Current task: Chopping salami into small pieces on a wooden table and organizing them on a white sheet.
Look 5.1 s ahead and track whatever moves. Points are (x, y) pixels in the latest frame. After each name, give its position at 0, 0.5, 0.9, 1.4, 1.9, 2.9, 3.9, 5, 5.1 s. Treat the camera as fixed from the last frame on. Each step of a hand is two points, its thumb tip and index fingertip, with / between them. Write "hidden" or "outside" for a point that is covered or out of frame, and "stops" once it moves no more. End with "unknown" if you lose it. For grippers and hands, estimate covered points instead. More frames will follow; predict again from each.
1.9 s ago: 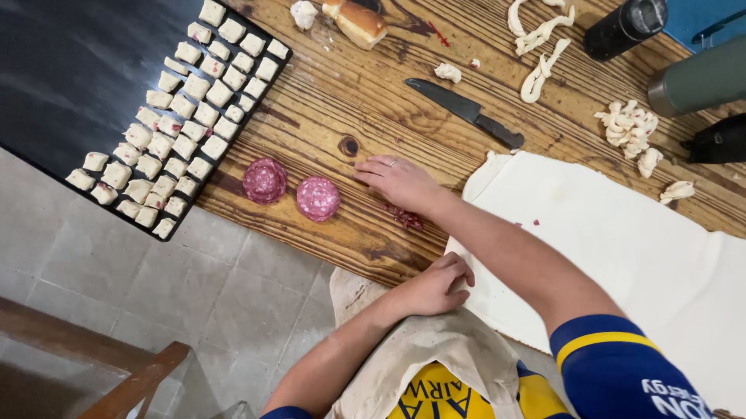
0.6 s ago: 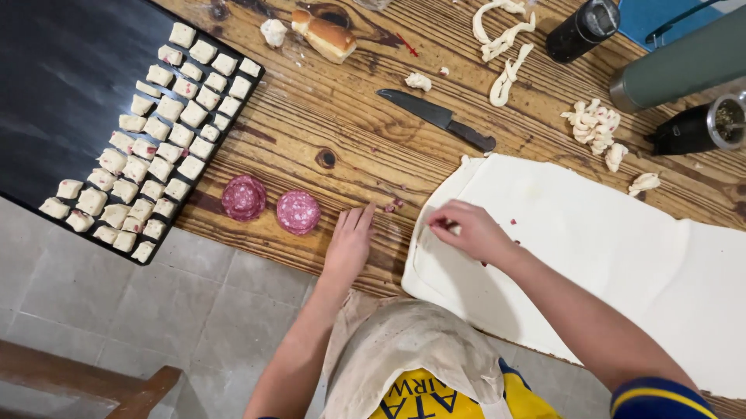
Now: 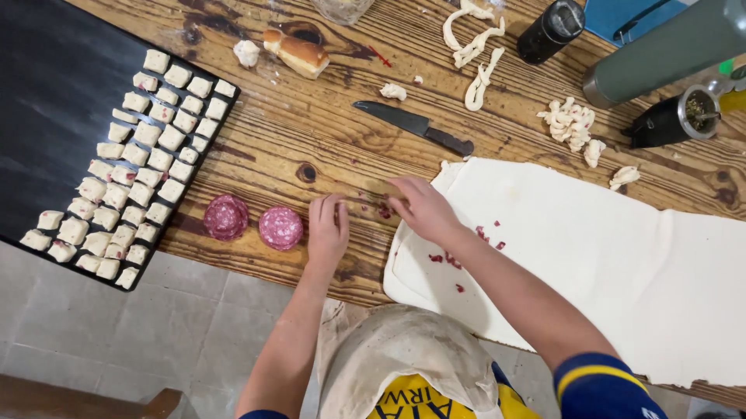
black-handled kitchen knife: (414, 125) (414, 125) (414, 125) (414, 125) (414, 125) (414, 125) (414, 125) (368, 179) (344, 214)
handful of diced salami bits: (462, 251) (462, 251) (462, 251) (441, 260) (418, 246) (418, 246) (461, 258) (478, 250) (478, 250)
left hand: (344, 205)/(345, 198) (334, 204)/(336, 199) (334, 209)/(337, 203) (336, 205)/(339, 201) (337, 205)/(340, 201) (339, 207)/(342, 202) (295, 254)/(288, 219) (289, 238)/(264, 220) (281, 239)/(259, 225)
right hand: (390, 201)/(387, 181) (363, 226)/(358, 216) (388, 215)/(382, 215) (447, 258)/(437, 255) (382, 230)/(383, 212) (403, 203)/(395, 199) (490, 265)/(484, 254) (376, 203)/(388, 197) (355, 238)/(363, 232)

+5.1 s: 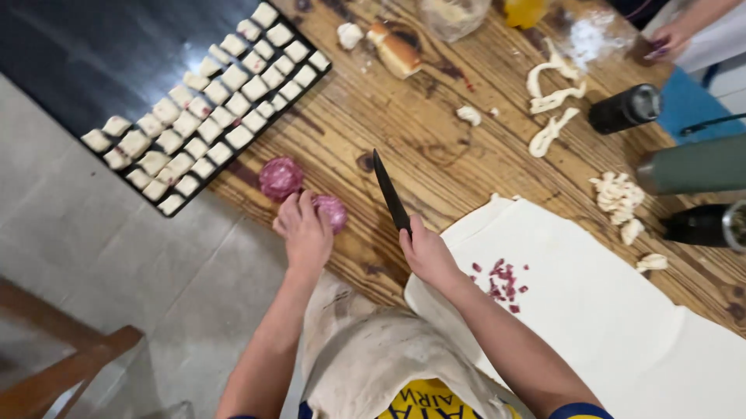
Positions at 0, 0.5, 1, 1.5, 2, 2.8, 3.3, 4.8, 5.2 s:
black-handled kitchen knife: (396, 208) (346, 217) (342, 215) (341, 217) (341, 222) (333, 217) (335, 222) (357, 240) (338, 220)
left hand: (324, 213)/(310, 192) (327, 207)/(313, 195) (325, 205)/(313, 195) (325, 207)/(315, 197) (324, 207)/(314, 200) (322, 205)/(310, 199) (322, 205)/(311, 199) (324, 206)/(313, 203) (320, 209)/(312, 208)
right hand: (400, 234)/(407, 231) (358, 240)/(365, 234) (360, 241)/(362, 231) (354, 242)/(355, 229) (360, 244)/(357, 231) (353, 246)/(353, 232) (356, 247)/(353, 225) (383, 272)/(388, 263) (355, 246)/(362, 235)

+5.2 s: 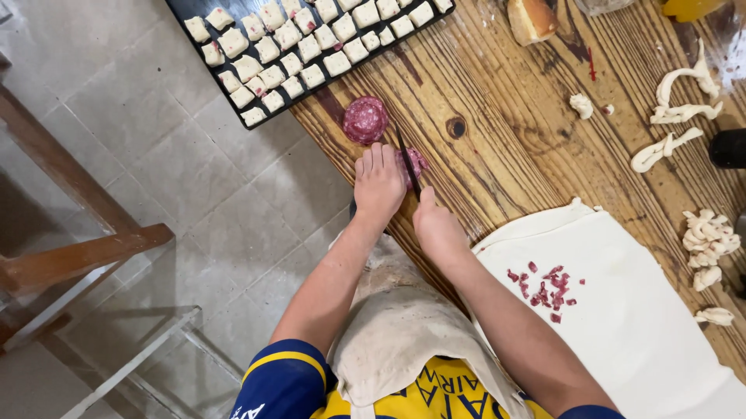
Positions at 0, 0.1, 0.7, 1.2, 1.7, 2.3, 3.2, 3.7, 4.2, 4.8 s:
right hand: (421, 210)/(429, 200) (423, 213)/(427, 198) (421, 213)/(423, 200) (422, 216)/(424, 202) (422, 204)/(417, 184) (419, 216)/(420, 204) (416, 208)/(412, 196) (417, 205)/(413, 186) stops

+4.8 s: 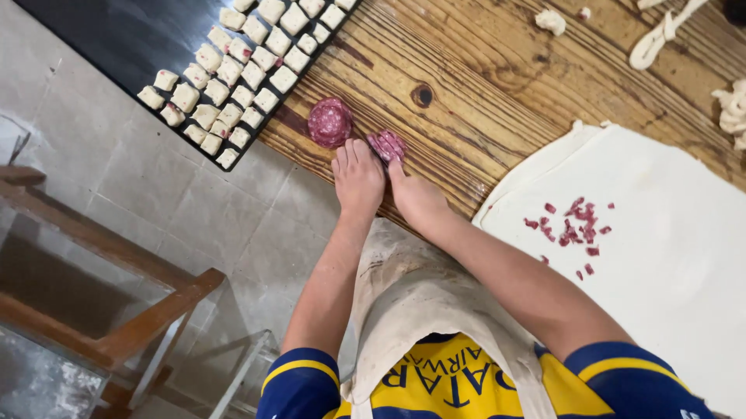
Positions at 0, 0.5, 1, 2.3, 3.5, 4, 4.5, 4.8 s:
black-handled kitchen knife: (384, 164) (395, 170) (386, 170) (383, 175) (387, 178) (394, 184) (397, 189) (382, 180)
left hand: (370, 154)/(364, 152) (366, 153)/(359, 156) (366, 157)/(360, 155) (365, 161)/(360, 155) (367, 162)/(360, 158) (366, 159)/(360, 158) (357, 167)/(349, 164) (363, 168)/(356, 168)
right hand: (405, 182)/(395, 166) (423, 203)/(419, 188) (404, 198)/(402, 187) (406, 199)/(393, 184) (412, 204)/(402, 186) (424, 214)/(415, 201) (438, 235)/(435, 230) (407, 208)/(404, 196)

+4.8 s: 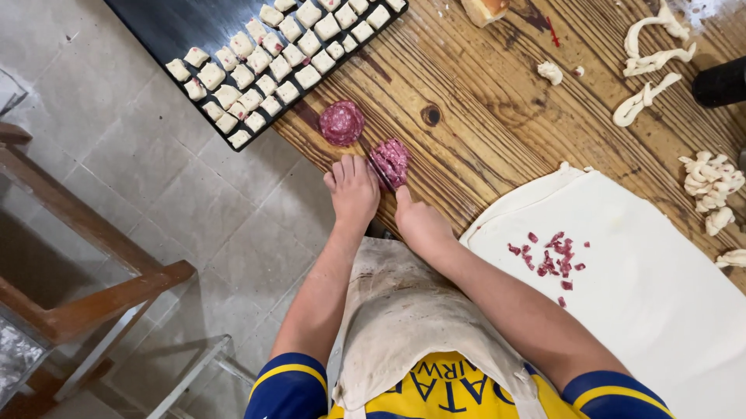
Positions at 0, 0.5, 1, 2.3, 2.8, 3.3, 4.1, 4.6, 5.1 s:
left hand: (369, 169)/(362, 168) (368, 170)/(361, 163) (376, 176)/(373, 166) (372, 184)/(380, 178) (377, 184)/(380, 180) (374, 181)/(378, 177) (377, 180)/(379, 177) (378, 184)/(380, 180) (381, 185)/(382, 181)

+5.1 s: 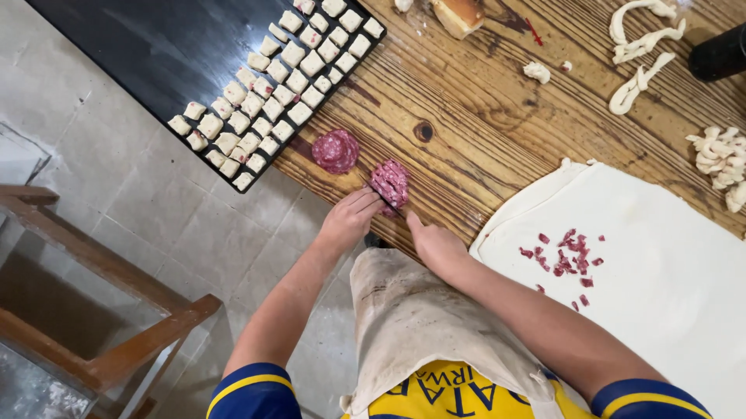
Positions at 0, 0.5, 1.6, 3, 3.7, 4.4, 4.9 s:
right hand: (423, 233)/(412, 230) (409, 218)/(399, 213) (415, 236)/(406, 233) (413, 226)/(403, 220) (411, 229)/(400, 226) (413, 228)/(403, 224) (400, 219)/(389, 213)

